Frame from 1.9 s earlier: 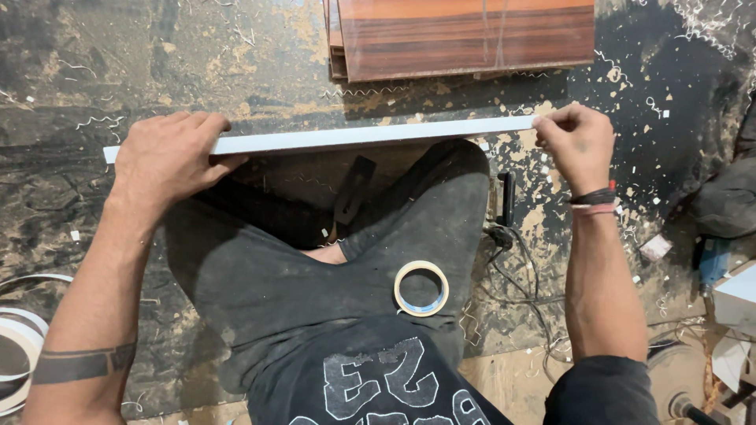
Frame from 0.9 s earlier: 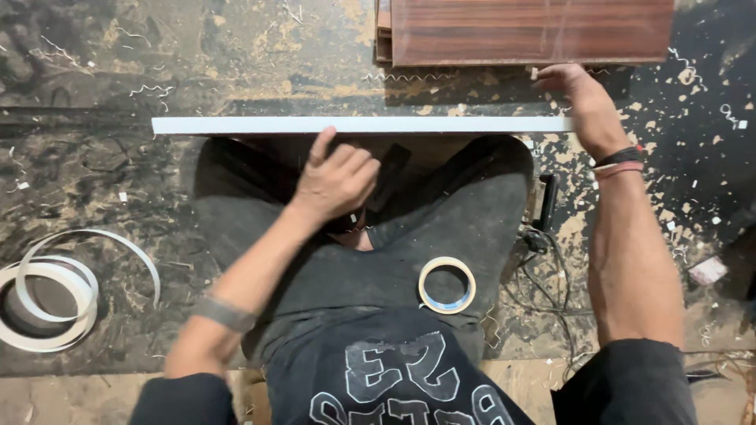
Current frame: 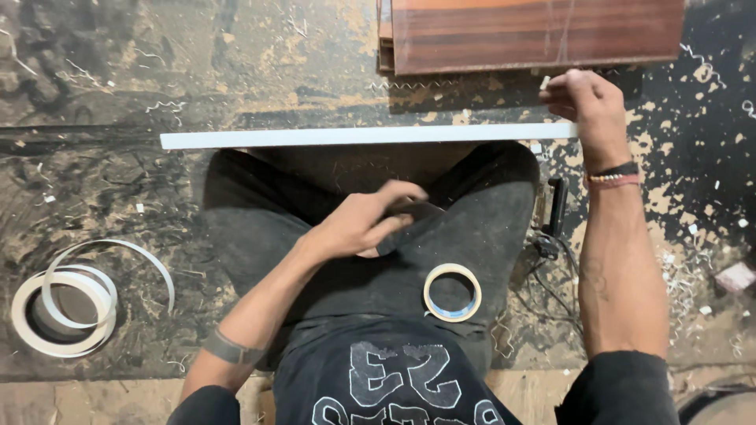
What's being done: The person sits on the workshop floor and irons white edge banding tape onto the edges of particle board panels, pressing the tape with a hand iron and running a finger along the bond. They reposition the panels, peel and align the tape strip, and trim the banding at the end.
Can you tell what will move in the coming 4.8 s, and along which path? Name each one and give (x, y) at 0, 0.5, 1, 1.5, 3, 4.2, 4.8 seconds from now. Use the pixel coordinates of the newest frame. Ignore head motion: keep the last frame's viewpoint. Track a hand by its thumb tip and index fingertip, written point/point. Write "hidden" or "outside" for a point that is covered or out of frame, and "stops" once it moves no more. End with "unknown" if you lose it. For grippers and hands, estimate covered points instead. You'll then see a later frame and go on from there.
wood-grain panel with white banded edge: (372, 138) (401, 135) (379, 137) (382, 143) (375, 136) (341, 145) (399, 140)
flat slotted metal blade: (410, 221) (394, 179) (273, 78) (289, 74) (290, 78) hidden (436, 177)
left hand: (402, 225)/(419, 194) (370, 180)/(424, 154) (345, 121)/(384, 121) (375, 124)/(381, 121) (382, 121)/(395, 111) (546, 111)/(546, 102) (420, 179)/(418, 167)
right hand: (577, 69)/(553, 82) (636, 87)/(576, 92) (610, 94)/(561, 101) (603, 100)/(555, 111) (592, 105)/(575, 101) (598, 114)/(566, 98) (426, 200)/(446, 159)

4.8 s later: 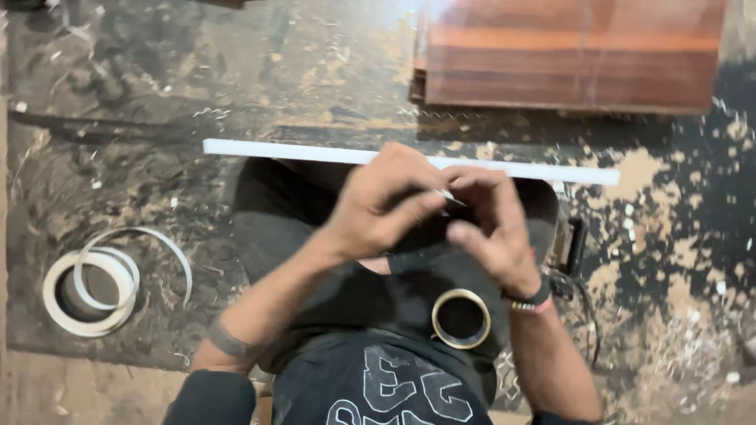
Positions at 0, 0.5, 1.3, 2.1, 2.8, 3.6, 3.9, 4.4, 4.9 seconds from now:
wood-grain panel with white banded edge: (425, 165) (425, 165) (395, 164) (348, 154) (338, 158) (385, 154) (607, 156) (733, 155) (733, 155)
flat slotted metal blade: (454, 202) (400, 198) hidden hidden (187, 127) hidden hidden outside (511, 249)
left hand: (438, 201)/(437, 190) (312, 166)/(320, 172) (240, 136)/(241, 127) (237, 128)/(249, 113) (214, 137)/(208, 104) (335, 165)/(335, 144) (282, 166)/(272, 147) (313, 206)/(314, 185) (215, 168)/(212, 156)
right hand: (442, 223)/(465, 186) (476, 204)/(441, 178) (454, 153)/(422, 145) (338, 140)/(321, 136) (267, 108)/(261, 100) (408, 155)/(405, 144) (584, 160)/(583, 144) (720, 192)/outside (499, 251)/(508, 225)

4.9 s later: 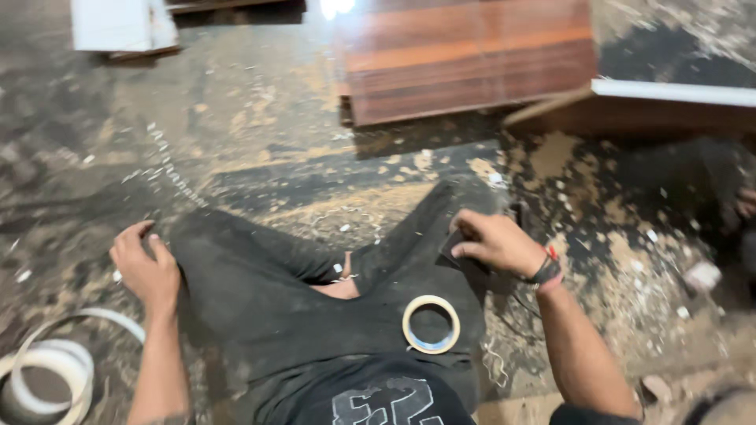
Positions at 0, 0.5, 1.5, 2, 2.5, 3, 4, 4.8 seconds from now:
wood-grain particle board panel: (468, 57) (468, 57) (453, 81) (454, 112) (435, 128) (440, 86) (336, 122) (369, 173)
roll of white edge banding tape: (47, 380) (47, 380) (21, 395) outside (10, 418) outside outside outside
left hand: (155, 230)/(150, 218) (188, 280)/(162, 266) (178, 305)/(148, 299) (239, 259)/(232, 241) (257, 262)/(250, 256) (257, 182)/(224, 143) (281, 231)/(273, 221) (265, 239)/(255, 220)
right hand: (454, 249)/(457, 223) (424, 164)/(430, 140) (408, 145)/(393, 100) (360, 152)/(352, 132) (358, 145)/(350, 127) (591, 113)/(581, 55) (357, 131)/(402, 83) (380, 181)/(385, 163)

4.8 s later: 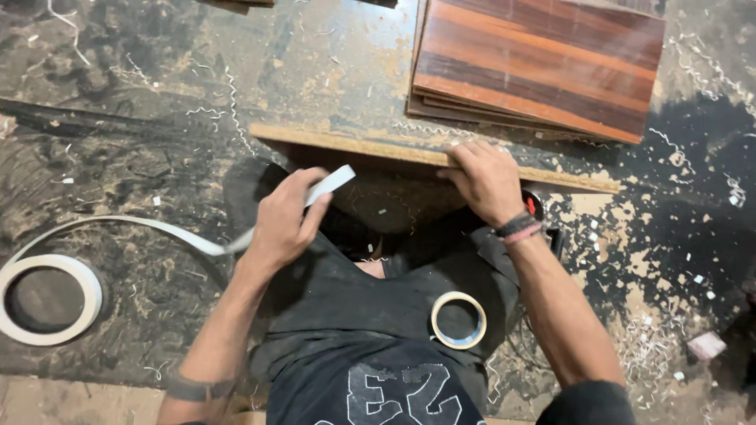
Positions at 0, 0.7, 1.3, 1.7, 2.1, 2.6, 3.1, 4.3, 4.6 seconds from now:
wood-grain particle board panel: (431, 163) (427, 168) (415, 176) (406, 173) (418, 172) (418, 169) (407, 170) (394, 168) (400, 170)
hand iron with black handle: (554, 244) (554, 244) (554, 244) (554, 244) (554, 244) (534, 266) (646, 247) (576, 180) (652, 196)
roll of white edge banding tape: (48, 300) (92, 291) (219, 165) (115, 287) (155, 275) (163, 273) (142, 275) (134, 288) (216, 175)
left hand: (327, 198)/(323, 178) (392, 197)/(396, 164) (214, 155)/(219, 142) (478, 199)/(492, 185) (551, 190)/(554, 184) (553, 189)/(553, 184) (556, 188)/(555, 186) (484, 177)/(485, 171) (485, 180)/(485, 175)
right hand: (440, 173)/(450, 157) (464, 182)/(470, 170) (599, 194)/(609, 178) (593, 194)/(604, 177) (612, 188)/(630, 166) (542, 219)/(533, 232) (688, 212)/(669, 235) (586, 134)/(604, 138) (686, 141)/(700, 163)

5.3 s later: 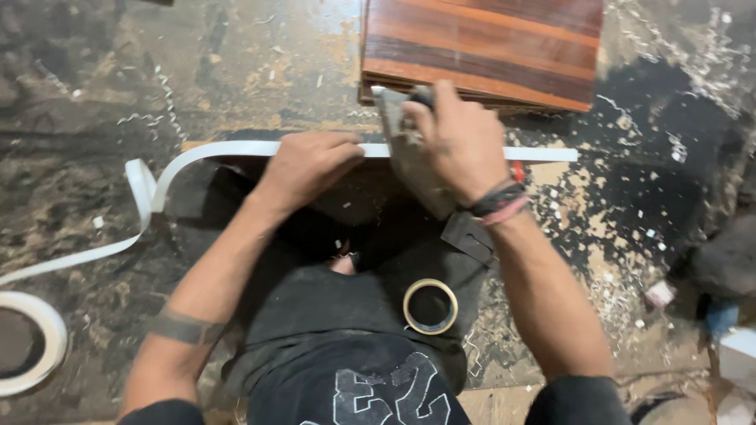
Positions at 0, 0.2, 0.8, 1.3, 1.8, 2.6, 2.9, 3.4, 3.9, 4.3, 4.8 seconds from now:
wood-grain particle board panel: (372, 158) (373, 157) (375, 160) (339, 157) (384, 159) (355, 157) (282, 156) (360, 180) stops
hand iron with black handle: (416, 151) (421, 149) (582, 155) (372, 148) (520, 155) (412, 147) (332, 146) (260, 134) (246, 135) stops
roll of white edge banding tape: (26, 342) (47, 337) (38, 343) (24, 344) (53, 337) outside outside outside outside outside outside
left hand: (354, 162)/(356, 154) (349, 159)/(350, 150) (352, 160)/(350, 151) (300, 155)/(294, 150) (295, 158)/(285, 152) (270, 151)/(264, 146) (222, 150)/(215, 145) (198, 138)/(191, 119) (222, 129)/(218, 127) (206, 119)/(204, 121) (212, 181)/(213, 181)
right hand: (406, 103)/(434, 102) (422, 110)/(442, 104) (602, 106)/(624, 115) (362, 106)/(386, 91) (535, 114)/(551, 108) (406, 103)/(431, 93) (303, 96)/(334, 86) (221, 82)/(253, 79) (208, 76)/(241, 78) (203, 74)/(238, 74) (201, 79)/(235, 76)

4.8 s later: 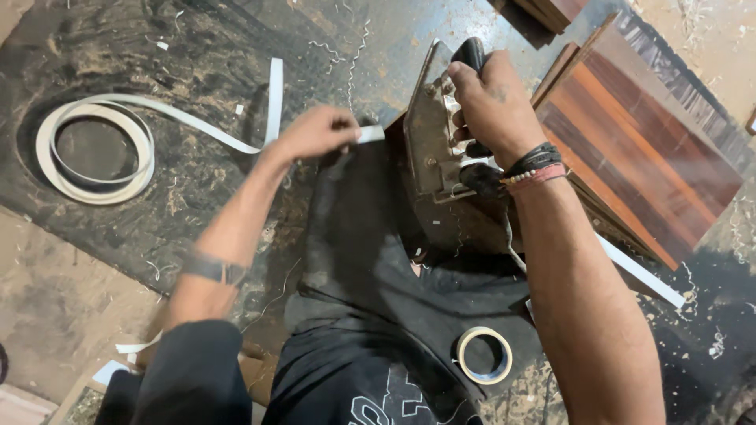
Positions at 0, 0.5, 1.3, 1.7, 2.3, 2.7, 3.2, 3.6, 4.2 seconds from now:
wood-grain particle board panel: (496, 215) (496, 215) (496, 215) (520, 227) (549, 222) (508, 201) (523, 220) (541, 217) (523, 209)
hand iron with black handle: (444, 124) (440, 129) (474, 150) (481, 157) (441, 132) (560, 224) (477, 174) (421, 130) (632, 278)
left hand: (366, 139)/(363, 138) (469, 324)/(479, 313) (372, 180)/(381, 177) (404, 111)/(408, 97) (389, 98)/(398, 72) (394, 115)/(399, 102) (383, 87)/(393, 59) (365, 71)/(381, 47) (384, 110)/(390, 97)
right hand: (452, 66)/(470, 78) (449, 66)/(470, 81) (485, 98)/(506, 102) (492, 108)/(510, 112) (443, 83)/(470, 85) (579, 194)/(595, 192) (484, 127)/(510, 121) (416, 82)/(442, 71) (664, 258)/(687, 253)

